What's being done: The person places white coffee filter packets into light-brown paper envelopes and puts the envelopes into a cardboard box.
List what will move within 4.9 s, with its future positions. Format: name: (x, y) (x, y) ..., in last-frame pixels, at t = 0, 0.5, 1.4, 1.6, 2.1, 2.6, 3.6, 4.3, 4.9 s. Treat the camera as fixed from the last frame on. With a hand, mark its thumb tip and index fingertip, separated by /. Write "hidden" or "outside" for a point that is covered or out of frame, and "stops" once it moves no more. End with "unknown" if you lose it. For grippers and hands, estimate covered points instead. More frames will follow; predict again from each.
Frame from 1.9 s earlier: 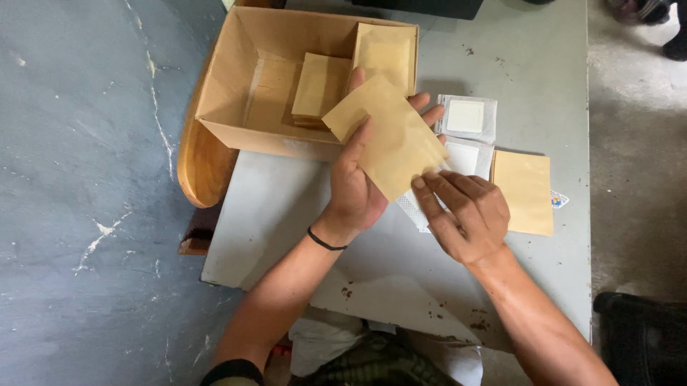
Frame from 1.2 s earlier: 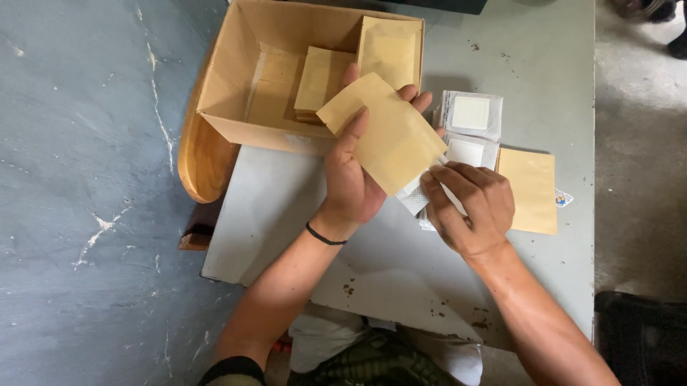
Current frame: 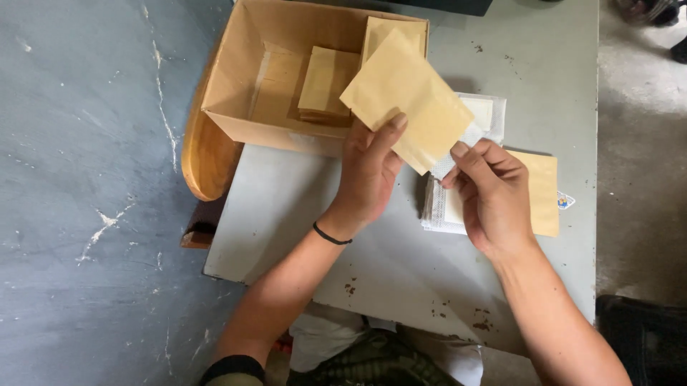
light-brown paper envelope: (407, 101) (378, 124) (379, 120) (383, 122) (383, 124) (389, 126) (389, 121) (448, 149) (460, 134)
white coffee filter packet: (453, 155) (424, 169) (411, 164) (413, 165) (402, 173) hidden hidden hidden hidden
left hand: (402, 116)/(391, 83) (375, 114)/(393, 77) (355, 96)/(408, 90) (362, 98)/(412, 95) (375, 101)/(415, 100) (385, 106)/(414, 97) (399, 109)/(443, 101) (427, 140)/(421, 150) (448, 145)/(440, 157)
right hand: (456, 151)/(457, 168) (425, 169)/(423, 173) (433, 170)/(430, 155) (416, 177)/(406, 160) (417, 182)/(409, 161) (425, 166)/(410, 155) (479, 183)/(452, 182) (458, 149)/(461, 153) (466, 143)/(470, 160)

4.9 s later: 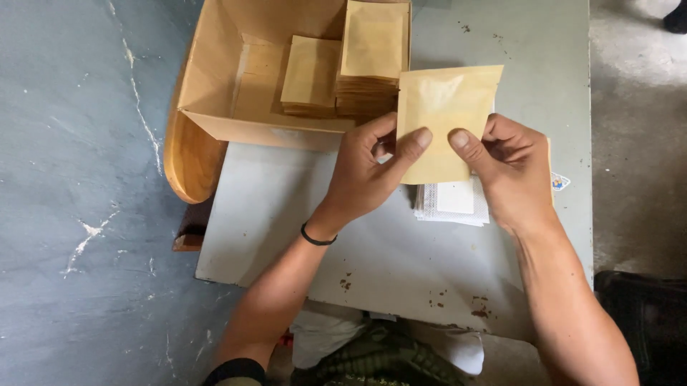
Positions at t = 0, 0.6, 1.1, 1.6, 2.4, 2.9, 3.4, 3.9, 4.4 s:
light-brown paper envelope: (443, 123) (450, 106) (443, 97) (439, 116) (437, 131) (444, 140) (441, 119) (431, 107) (427, 98)
left hand: (430, 136)/(423, 149) (423, 140)/(420, 144) (426, 145)/(420, 135) (442, 161)/(426, 107) (413, 136)/(413, 136) (444, 147)/(435, 147) (435, 144)/(431, 140) (431, 143)/(422, 143) (427, 144)/(421, 133)
right hand: (451, 132)/(456, 149) (446, 124)/(453, 135) (427, 141)/(444, 138) (450, 147)/(461, 151) (454, 128)/(455, 143) (455, 140)/(462, 147) (450, 134)/(454, 134) (458, 132)/(457, 143) (426, 148)/(438, 142)

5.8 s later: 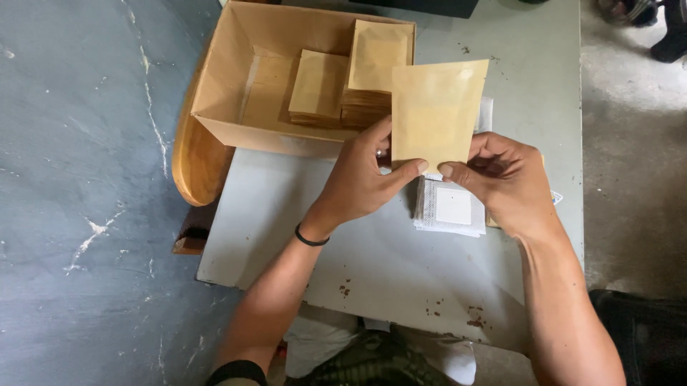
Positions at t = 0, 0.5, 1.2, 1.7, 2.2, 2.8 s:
light-brown paper envelope: (435, 117) (443, 118) (441, 134) (386, 99) (299, 63) (314, 77)
left hand: (424, 165)/(418, 140) (418, 165)/(406, 154) (418, 150)/(414, 150) (381, 112)/(379, 119) (294, 71)/(278, 60) (306, 80)/(281, 52)
right hand: (439, 169)/(448, 159) (442, 164)/(450, 161) (460, 153)/(462, 164) (476, 137)/(475, 149) (468, 141)/(469, 151) (473, 136)/(474, 148)

